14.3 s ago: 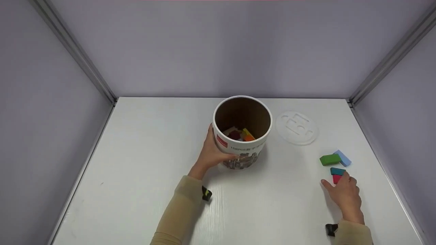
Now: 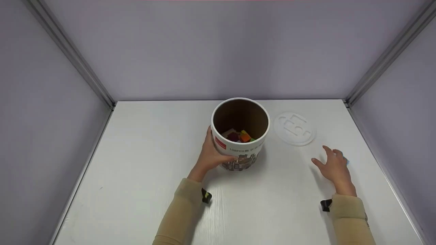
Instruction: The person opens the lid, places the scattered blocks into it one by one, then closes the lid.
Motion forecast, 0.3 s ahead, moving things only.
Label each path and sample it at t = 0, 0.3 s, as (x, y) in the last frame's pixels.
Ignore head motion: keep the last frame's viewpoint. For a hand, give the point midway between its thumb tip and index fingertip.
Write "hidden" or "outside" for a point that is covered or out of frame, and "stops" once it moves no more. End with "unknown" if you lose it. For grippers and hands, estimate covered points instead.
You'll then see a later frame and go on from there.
right hand: (318, 152) (330, 153)

